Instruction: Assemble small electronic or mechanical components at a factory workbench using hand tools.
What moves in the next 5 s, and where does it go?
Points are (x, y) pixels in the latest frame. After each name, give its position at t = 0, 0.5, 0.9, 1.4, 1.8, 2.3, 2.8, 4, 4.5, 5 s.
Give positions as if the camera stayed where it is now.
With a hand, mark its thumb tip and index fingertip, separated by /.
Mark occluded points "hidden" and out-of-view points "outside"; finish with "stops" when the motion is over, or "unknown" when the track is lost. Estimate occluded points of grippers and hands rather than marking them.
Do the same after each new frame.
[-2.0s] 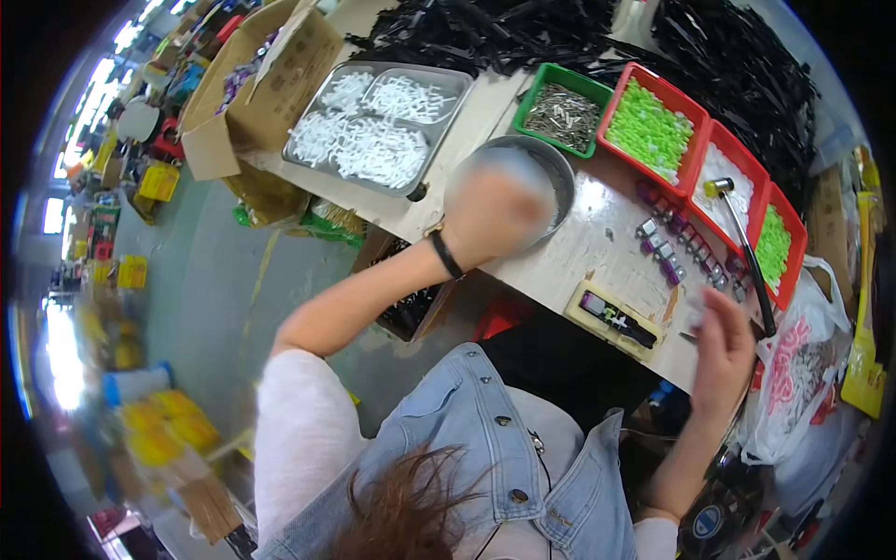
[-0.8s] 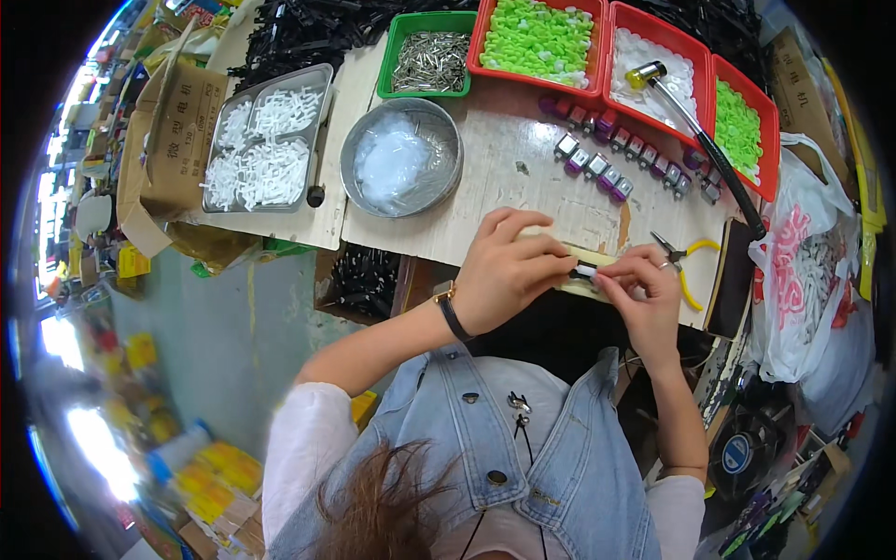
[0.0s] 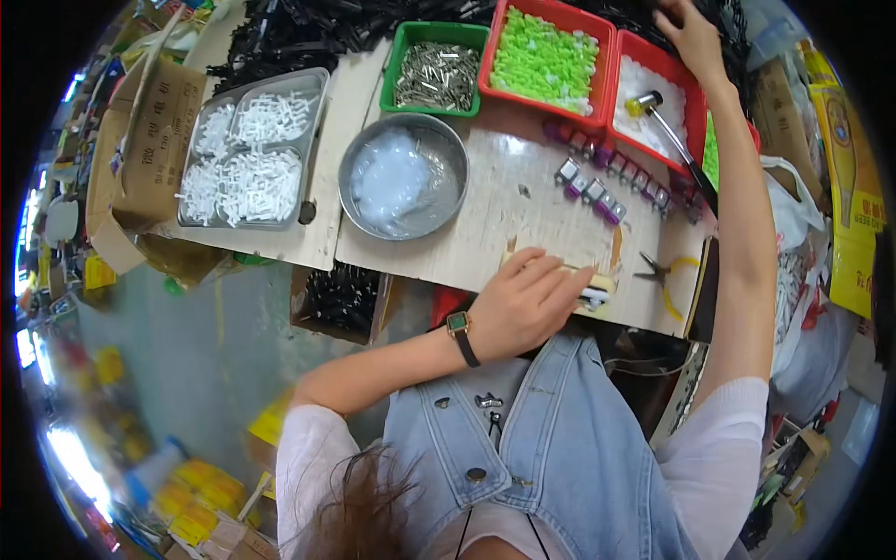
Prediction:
small hammer with yellow tip and black handle: (685, 154) (685, 154) (685, 154) (742, 311) (626, 353) (609, 329) (682, 145) (687, 153) stops
yellow-handled pliers: (662, 276) (662, 276) (662, 276) (662, 276) (662, 276) (662, 276) (662, 276) (495, 277) (355, 328) (635, 266)
black plastic housing with motor and gears: (585, 293) (585, 293) (585, 293) (585, 293) (585, 293) (585, 293) (545, 278) (408, 323) (305, 406) hidden
black plastic cover: (664, 14) (563, 283) (579, 290) (574, 283) (574, 281) (565, 278) (550, 270) (429, 297) (320, 390) hidden
left hand: (569, 306)/(588, 275) (489, 293)/(486, 278) (549, 313)/(571, 263) (529, 278)/(559, 252) (537, 275)/(567, 250) (526, 289)/(531, 267) (609, 304)/(617, 283) (448, 295)/(436, 274) (309, 351)/(340, 364) (262, 191)/(265, 187)
right hand: (660, 11)/(665, 0) (568, 301)/(577, 273) (616, 248)/(646, 211) (723, 319)/(708, 310) (617, 349)/(629, 357) (596, 329)/(606, 333) (680, 201)/(689, 180) (506, 289)/(509, 280) (377, 325)/(373, 319) (625, 284)/(633, 255)

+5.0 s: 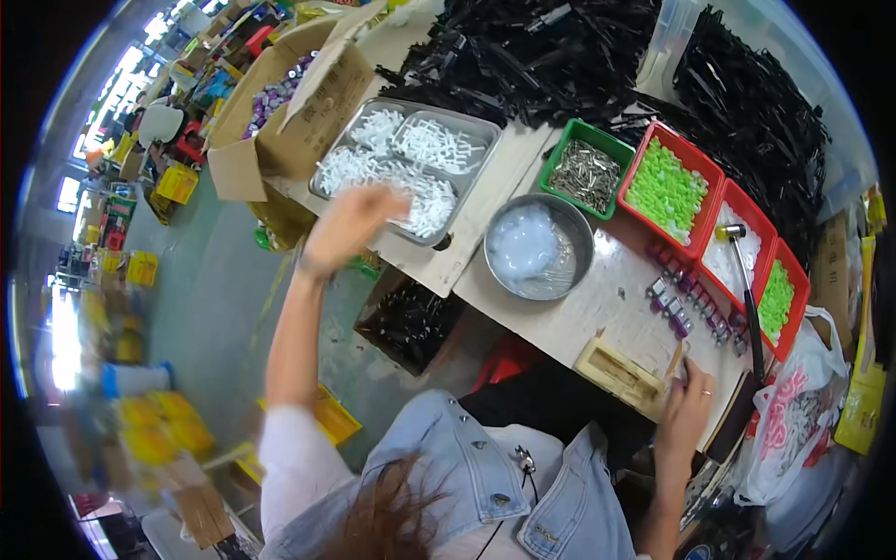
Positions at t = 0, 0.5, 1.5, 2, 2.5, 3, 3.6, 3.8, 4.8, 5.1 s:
yellow-handled pliers: (682, 372) (703, 403) stops
black plastic housing half: hidden (440, 51) (619, 361) (620, 372) stops
small motor with purple cap: hidden hidden (672, 335) (665, 336) (662, 330) (670, 321) (611, 359) (595, 355) stops
left hand: (402, 207)/(401, 205) (441, 51)/(430, 47) (618, 406)/(650, 378) (553, 170)/(549, 166) (573, 172)/(577, 162) (582, 179)/(593, 163) (592, 140)/(589, 139) (593, 148)/(593, 151) (588, 173)/(586, 167) (581, 161)/(580, 155)
right hand: (670, 386)/(682, 363) (693, 382)/(707, 359) (677, 341)/(680, 323) (679, 339)/(678, 329) (665, 341)/(672, 327) (676, 321)/(678, 312) (618, 367)/(626, 348) (603, 366)/(610, 350) (676, 206)/(675, 197) (669, 206)/(669, 193)

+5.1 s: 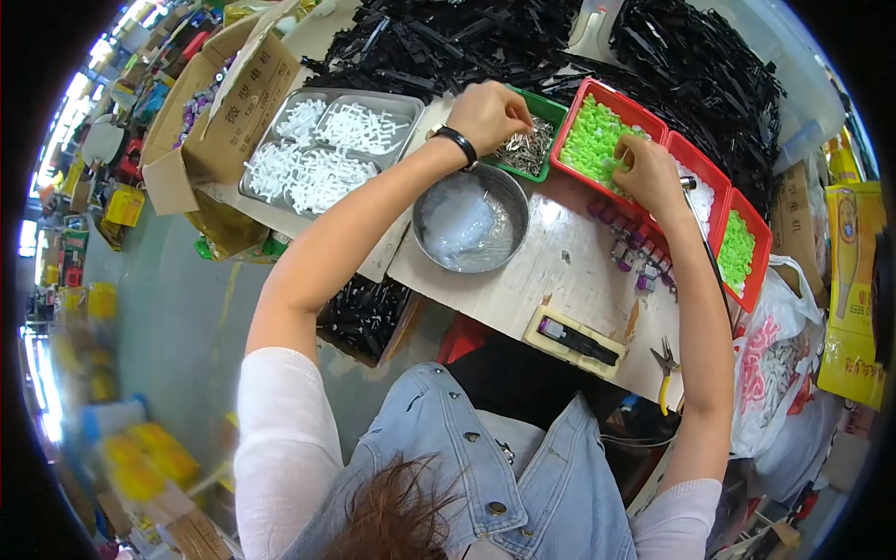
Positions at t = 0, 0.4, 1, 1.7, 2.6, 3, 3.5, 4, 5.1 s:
small metal pins: (529, 132) hidden hidden (616, 407) (577, 393) (564, 377) (557, 371) hidden (563, 368)
green plastic gear: (620, 154) (629, 210) (631, 335) (629, 396) (582, 382) (571, 380) (576, 341) stops
left hand: (530, 128)/(529, 121) (327, 293)/(329, 295) (399, 287)/(396, 286) (614, 410)/(611, 404) (571, 399)/(572, 391) (565, 387)/(554, 358) (547, 378)/(549, 365) (551, 367)/(560, 358) (546, 371)/(561, 364)
right hand: (627, 171)/(627, 158) (682, 268)/(686, 249) (636, 350)/(644, 335) (627, 399)/(631, 384) (586, 386)/(589, 372) (575, 386)/(581, 373) (584, 347)/(590, 343) (583, 346)/(589, 338) (704, 246)/(702, 241)

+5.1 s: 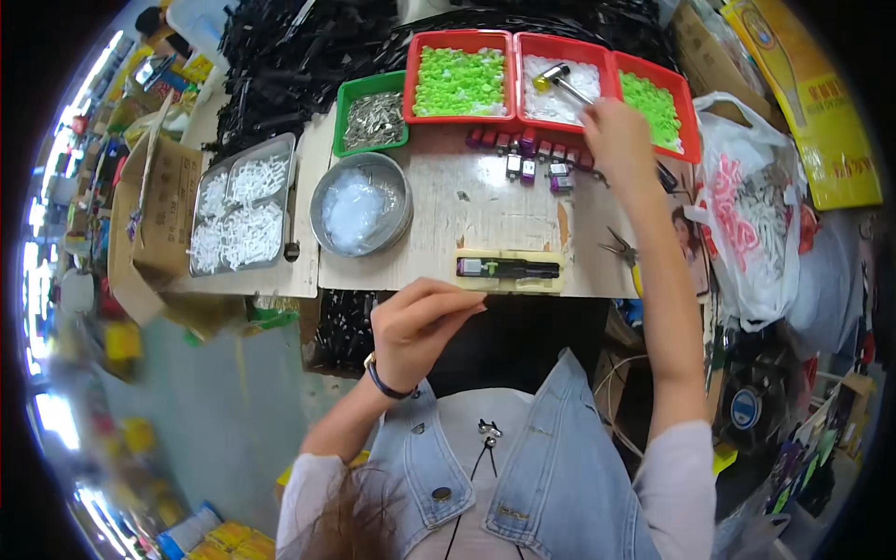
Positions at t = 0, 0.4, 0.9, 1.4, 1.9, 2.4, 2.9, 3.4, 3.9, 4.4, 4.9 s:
small metal pins: (483, 301) (487, 314) (475, 319) (517, 301) (557, 306) (508, 341) (490, 297) (500, 302) (511, 307) (522, 313) (520, 331)
white plastic gear: hidden hidden hidden (523, 254) (558, 295) (503, 344) (508, 268) (498, 265) stops
green plastic gear: hidden hidden hidden hidden hidden hidden hidden hidden (674, 126) (593, 224) (511, 321)
left hand: (471, 312)/(476, 298) (477, 317)/(479, 306) (472, 321)/(458, 321) (511, 309)/(504, 302) (551, 314)/(547, 307) (502, 335)/(501, 327) (483, 305)/(476, 291) (500, 298)/(503, 284) (488, 305)/(494, 293) (504, 323)/(509, 309) (513, 340)/(514, 333)
right hand: (590, 115)/(588, 112) (546, 95)/(545, 98) (546, 88)/(546, 91) (538, 256)/(530, 252) (563, 306)/(564, 292) (515, 352)/(513, 335) (529, 277)/(524, 266) (519, 275)/(509, 256) (678, 126)/(680, 121) (606, 234)/(610, 221) (531, 332)/(526, 318)

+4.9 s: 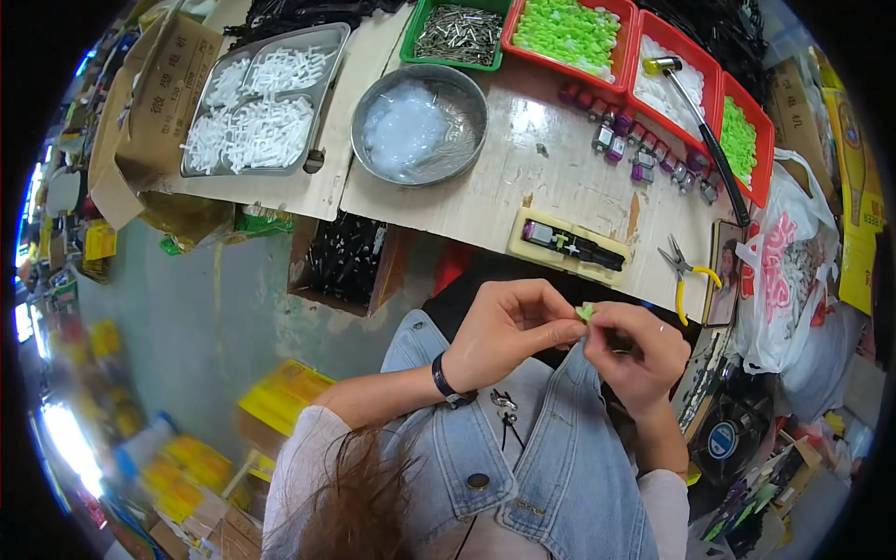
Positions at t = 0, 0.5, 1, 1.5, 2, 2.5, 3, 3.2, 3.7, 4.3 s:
green plastic gear: (585, 312) (593, 276) (576, 247) (567, 249) hidden hidden hidden (576, 248) stops
small white plastic lever: hidden hidden hidden hidden hidden hidden (266, 34) (344, 93) (402, 131) (512, 220)
left hand: (574, 329)/(573, 321) (586, 310)/(594, 275) (552, 258)/(561, 247) (555, 281)/(561, 256) (556, 275)/(564, 247) (303, 72)/(301, 54) (251, 47)/(256, 38) (333, 102)/(338, 89) (437, 158)/(436, 153) (486, 233)/(498, 215)
right hand: (591, 325)/(599, 312) (600, 292)/(611, 280) (586, 259)/(592, 246) (579, 264)/(584, 247) (576, 253)/(595, 246) (576, 256)/(594, 229) (785, 252)/(785, 259) (796, 251)/(804, 252) (804, 247)/(812, 247) (588, 261)/(589, 235)

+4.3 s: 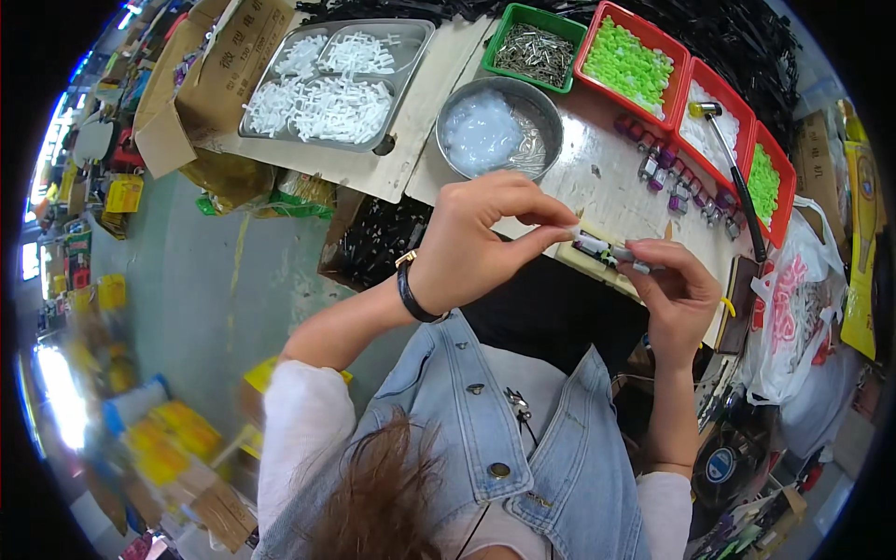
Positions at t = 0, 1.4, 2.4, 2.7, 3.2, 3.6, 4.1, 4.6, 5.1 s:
black plastic cover: hidden hidden hidden hidden (609, 108) (648, 238) (613, 254) (637, 268) (631, 266)
yellow cardboard box of black parts: (302, 366) (302, 366) (302, 366) (302, 366) (280, 437) (303, 395) (368, 346) stops
left hand: (553, 232)/(567, 218) (605, 275)/(625, 263) (398, 358)/(386, 357) (479, 426)/(478, 426) (305, 429)/(300, 435) (331, 386)/(326, 389) (415, 337)/(407, 345) (600, 306)/(637, 247) (615, 253)/(621, 245)
right hand: (630, 271)/(635, 247) (633, 293)/(644, 273) (697, 63)/(697, 53) (687, 112)/(684, 95) (629, 116)/(636, 106) (656, 261)/(665, 236) (621, 274)/(631, 252) (639, 278)/(660, 241) (731, 180)/(742, 138)

